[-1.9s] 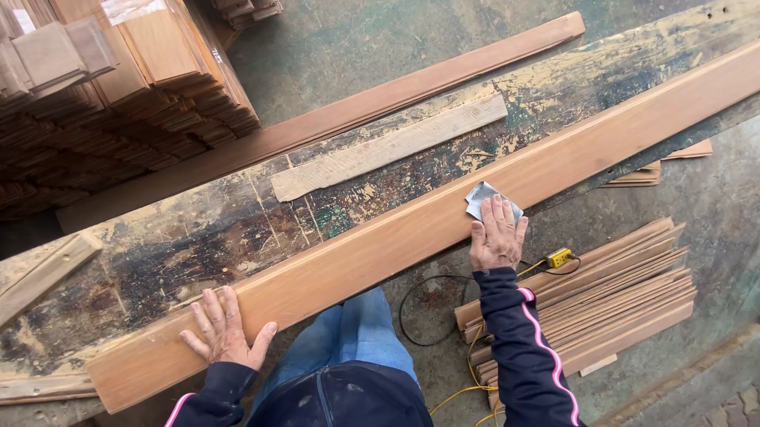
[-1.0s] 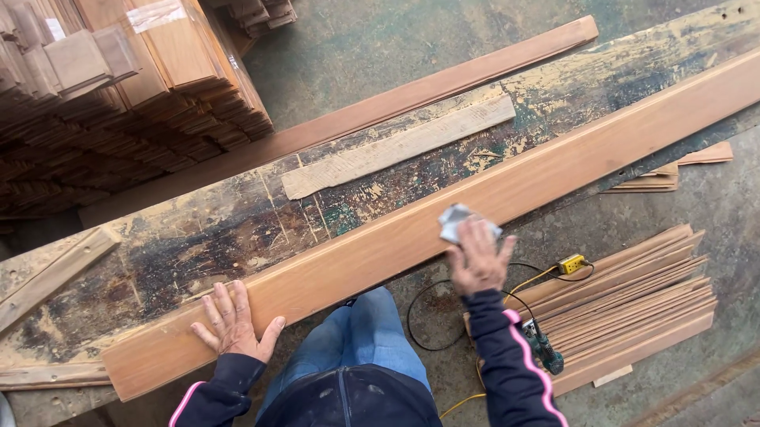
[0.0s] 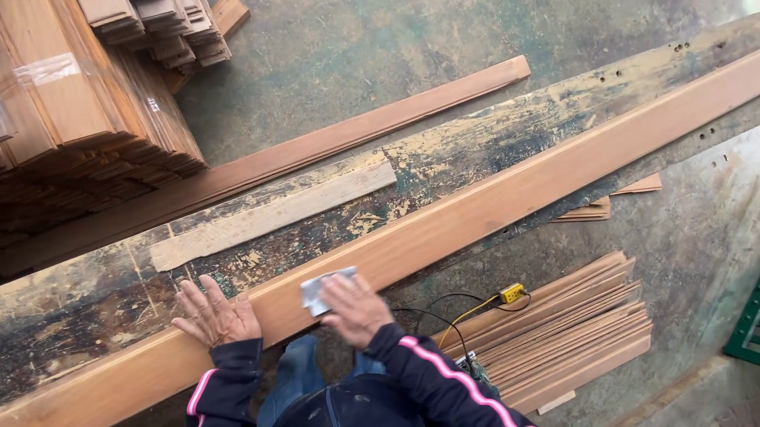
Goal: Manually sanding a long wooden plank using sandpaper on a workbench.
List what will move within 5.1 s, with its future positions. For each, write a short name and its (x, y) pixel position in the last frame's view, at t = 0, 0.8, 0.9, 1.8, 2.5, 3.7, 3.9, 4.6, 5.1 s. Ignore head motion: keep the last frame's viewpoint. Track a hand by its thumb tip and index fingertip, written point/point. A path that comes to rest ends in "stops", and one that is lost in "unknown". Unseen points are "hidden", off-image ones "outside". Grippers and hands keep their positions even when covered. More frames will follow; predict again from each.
folded light gray sandpaper: (327, 289) (463, 228) (418, 249) (475, 194) (482, 200) (326, 274) (478, 197) (383, 253) (338, 252)
left hand: (246, 295)/(203, 278) (254, 290)/(211, 271) (253, 289)/(211, 272) (250, 293)/(213, 274) (253, 293)/(217, 276) (244, 291)/(201, 274) (239, 291)/(197, 276) (207, 369)/(159, 357) (209, 336)/(156, 359)
right hand: (325, 321)/(323, 293) (438, 259)/(452, 230) (414, 276)/(421, 244) (464, 220)/(470, 194) (491, 207)/(490, 194) (330, 303)/(323, 274) (464, 220)/(473, 201) (375, 283)/(384, 255) (361, 260)/(343, 250)

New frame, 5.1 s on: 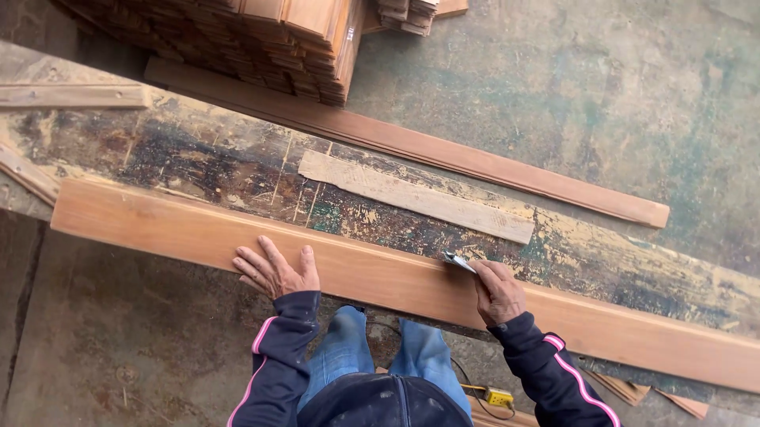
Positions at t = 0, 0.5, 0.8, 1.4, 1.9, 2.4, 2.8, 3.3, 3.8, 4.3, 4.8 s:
folded light gray sandpaper: (461, 262) (381, 246) (411, 260) (156, 205) (356, 242) (429, 267) (506, 282) outside (597, 326) (581, 340) (586, 329)
left hand: (309, 250)/(262, 236) (290, 245)/(256, 232) (286, 251)/(253, 239) (285, 278)/(257, 269) (261, 254)/(224, 247) (400, 299)/(363, 269) (406, 297)/(373, 267) (407, 300)/(373, 269) (411, 298)/(374, 266) (410, 304)/(373, 270) (405, 317)/(368, 285)
right hand: (475, 283)/(467, 265) (395, 262)/(390, 253) (427, 274)/(420, 266) (175, 211)/(175, 210) (379, 260)/(364, 251) (453, 288)/(441, 272) (519, 306)/(512, 289) outside (604, 346)/(605, 327) (581, 355)/(590, 342) (572, 342)/(585, 328)

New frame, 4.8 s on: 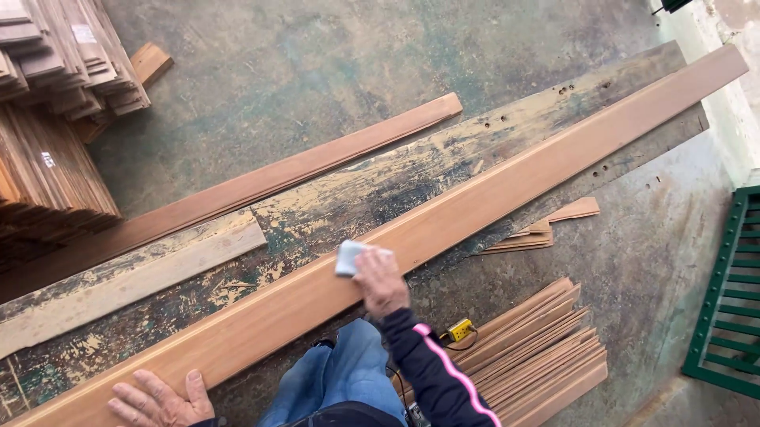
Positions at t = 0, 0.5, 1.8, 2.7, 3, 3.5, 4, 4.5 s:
folded light gray sandpaper: (359, 259) (370, 280) (551, 180) (297, 285) (118, 389) outside outside outside
left hand: (197, 372)/(138, 373) (284, 336)/(232, 325) (417, 306)/(382, 278) (293, 397)/(264, 383) outside outside outside outside
right hand: (356, 277)/(357, 258) (372, 296)/(367, 278) (548, 194)/(549, 180) (313, 297)/(297, 286) (143, 398)/(115, 394) outside outside outside

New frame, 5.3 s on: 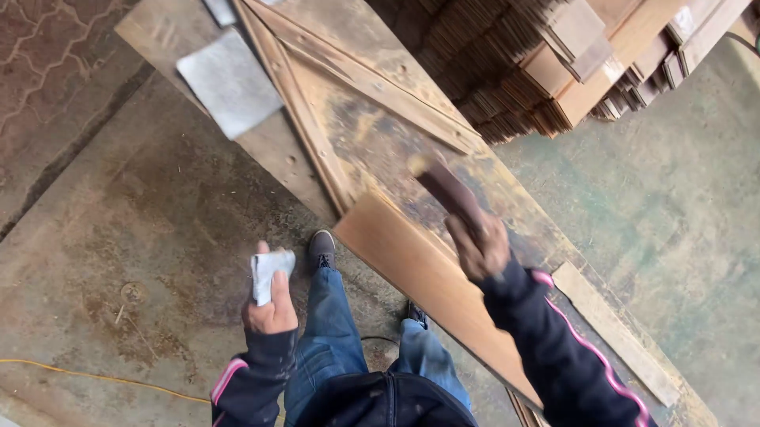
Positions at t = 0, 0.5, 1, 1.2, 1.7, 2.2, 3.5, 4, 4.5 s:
folded light gray sandpaper: (271, 274) (382, 221) (386, 219) (387, 220) (385, 219) (385, 219) (334, 339) (328, 284) (338, 264)
curled brown sandpaper sheet: (449, 193) (524, 357) (546, 375) (490, 326) (521, 355) (535, 366) (379, 242) (472, 322) (540, 371)
left hand: (279, 275)/(264, 247) (381, 226)/(379, 193) (379, 226)/(380, 191) (376, 227)/(380, 192) (374, 227)/(379, 193) (375, 224)/(379, 193) (329, 340)/(315, 313) (325, 287)/(314, 257) (328, 277)/(327, 243)
right hand: (453, 223)/(452, 203) (525, 380)/(518, 350) (547, 401)/(542, 371) (489, 354)/(479, 323) (518, 378)/(515, 347) (534, 387)/(532, 358) (395, 277)/(367, 252) (469, 350)/(462, 323) (542, 413)/(542, 368)

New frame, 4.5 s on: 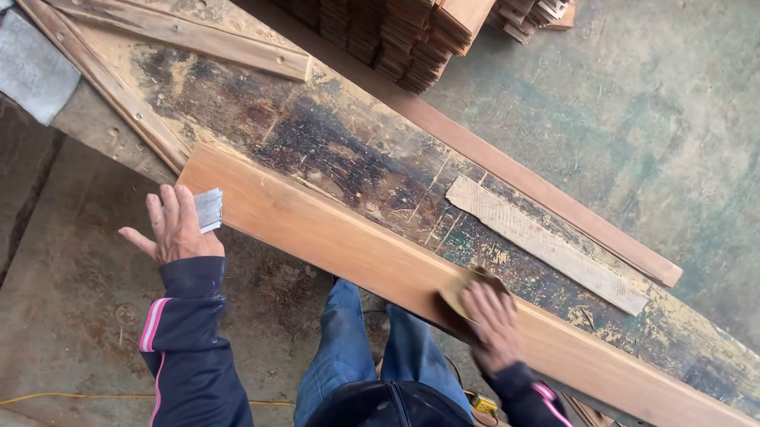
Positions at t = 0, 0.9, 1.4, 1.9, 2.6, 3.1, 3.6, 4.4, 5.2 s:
folded light gray sandpaper: (205, 211) (194, 204) (189, 207) (190, 202) (203, 197) (206, 197) (196, 196) (342, 245) (355, 254)
curled brown sandpaper sheet: (473, 298) (474, 297) (571, 343) (586, 336) (522, 318) (544, 331) (505, 309) (560, 321) (554, 338)
left hand: (200, 227)/(181, 187) (187, 229)/(175, 199) (182, 226)/(173, 202) (181, 222)/(171, 196) (190, 212)/(177, 181) (190, 215)/(182, 175) (177, 216)/(173, 182) (335, 257)/(320, 228) (349, 267)/(333, 241)
right hand: (477, 342)/(466, 291) (460, 326)/(469, 292) (548, 350)/(567, 331) (547, 335)/(563, 316) (496, 319)/(516, 304) (520, 335)/(537, 317) (487, 327)/(496, 304) (564, 337)/(552, 316) (560, 355)/(539, 337)

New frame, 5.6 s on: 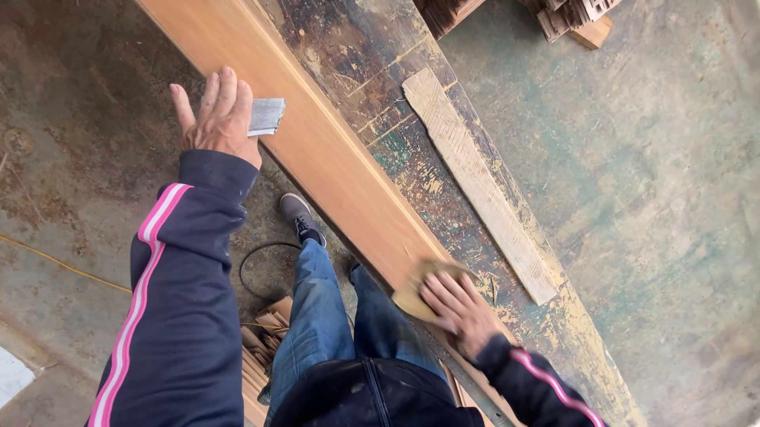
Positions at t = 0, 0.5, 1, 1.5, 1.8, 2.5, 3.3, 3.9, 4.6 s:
folded light gray sandpaper: (264, 116) (258, 114) (275, 106) (39, 152) outside outside outside outside outside
curled brown sandpaper sheet: (431, 292) (376, 199) (416, 238) (348, 205) outside outside (346, 227) (409, 285) (439, 301)
left hand: (250, 130)/(240, 81) (245, 126)/(233, 83) (252, 113)/(250, 69) (47, 156)/(41, 137) outside outside outside outside outside
right hand: (433, 319)/(422, 286) (387, 238)/(366, 204) (412, 266)/(403, 236) (345, 232)/(331, 202) (117, 3)/outside outside (328, 253)/(336, 215) (398, 311)/(403, 276) (411, 314)/(417, 281)

